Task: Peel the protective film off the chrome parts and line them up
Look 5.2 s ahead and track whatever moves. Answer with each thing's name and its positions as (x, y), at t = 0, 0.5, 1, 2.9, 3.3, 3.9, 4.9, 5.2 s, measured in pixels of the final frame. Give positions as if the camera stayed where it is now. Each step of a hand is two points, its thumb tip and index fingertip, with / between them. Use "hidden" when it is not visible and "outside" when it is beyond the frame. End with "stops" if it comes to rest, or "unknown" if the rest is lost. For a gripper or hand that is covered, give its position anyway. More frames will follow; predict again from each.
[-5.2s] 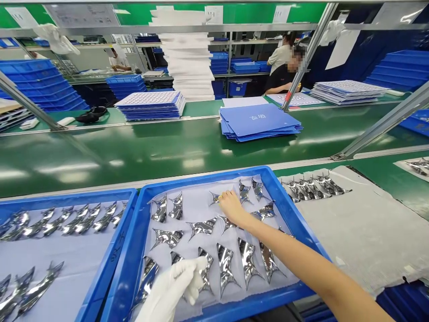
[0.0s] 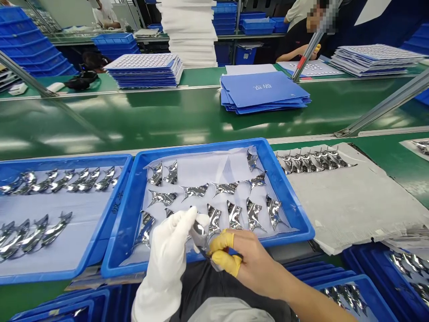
pointed chrome part: (202, 239) (213, 237) (209, 250) (206, 253) (203, 256) (204, 254) (197, 246) (190, 208)
left hand: (192, 214)/(198, 220) (220, 243)/(207, 202) (200, 218)/(202, 204) unknown
right hand: (214, 254)/(213, 261) (222, 241)/(226, 248) (218, 242)/(219, 249) (218, 240)/(217, 251) (211, 251)/(217, 258) (214, 253)/(217, 256) (203, 240)/(211, 247) (197, 209)/(199, 212)

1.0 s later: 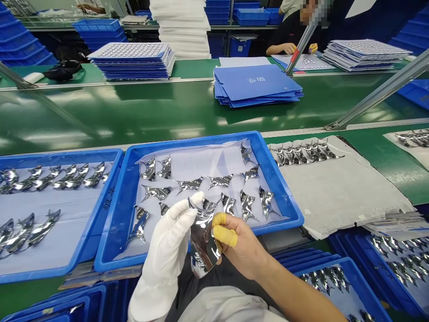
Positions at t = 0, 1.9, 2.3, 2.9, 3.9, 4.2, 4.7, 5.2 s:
pointed chrome part: (203, 238) (200, 241) (196, 243) (198, 241) (191, 234) (184, 199) (182, 163) (179, 163)
right hand: (211, 230)/(213, 237) (211, 228)/(211, 239) (204, 238)/(210, 245) (207, 239)/(210, 243) (197, 229)/(204, 235) (191, 201)/(193, 204) (176, 158)/(180, 164) (237, 159)/(240, 158)

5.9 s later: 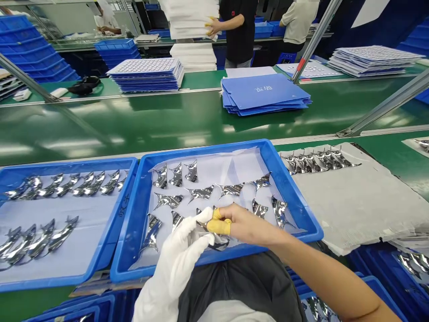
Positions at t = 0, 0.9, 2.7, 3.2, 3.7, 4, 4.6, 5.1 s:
pointed chrome part: (211, 229) (197, 253) (187, 256) (182, 269) (181, 266) (185, 263) (182, 247) (189, 210)
left hand: (207, 232)/(204, 211) (178, 233)/(192, 214) (182, 230)/(188, 213) (191, 239)/(196, 219) (180, 237)/(182, 216) (185, 247)/(176, 227) (177, 237)/(174, 215) (188, 230)/(183, 205)
right hand: (207, 227)/(218, 234) (204, 247)/(210, 253) (197, 250)/(204, 259) (186, 268)/(196, 266) (193, 261)/(199, 265) (199, 255)/(202, 260) (198, 256)/(198, 264) (199, 215)/(203, 218)

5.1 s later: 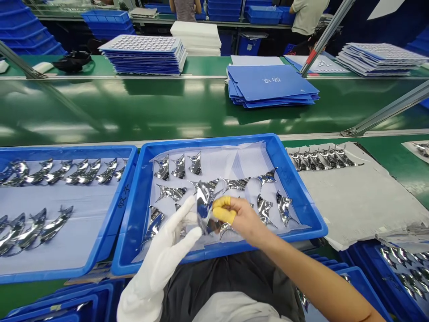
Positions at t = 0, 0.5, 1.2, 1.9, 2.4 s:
pointed chrome part: (204, 206) (214, 162) (210, 163) stops
pointed chrome part: (208, 185) (208, 185) (198, 185) (192, 245) (201, 243)
left hand: (198, 226)/(190, 199) (186, 220)/(182, 205) (173, 213)/(172, 202) (181, 217)/(186, 214) (202, 233)/(191, 202)
right hand: (211, 211)/(213, 213) (207, 160)/(213, 163) (199, 186)/(199, 191) (202, 248)/(202, 257) (206, 236)/(214, 245)

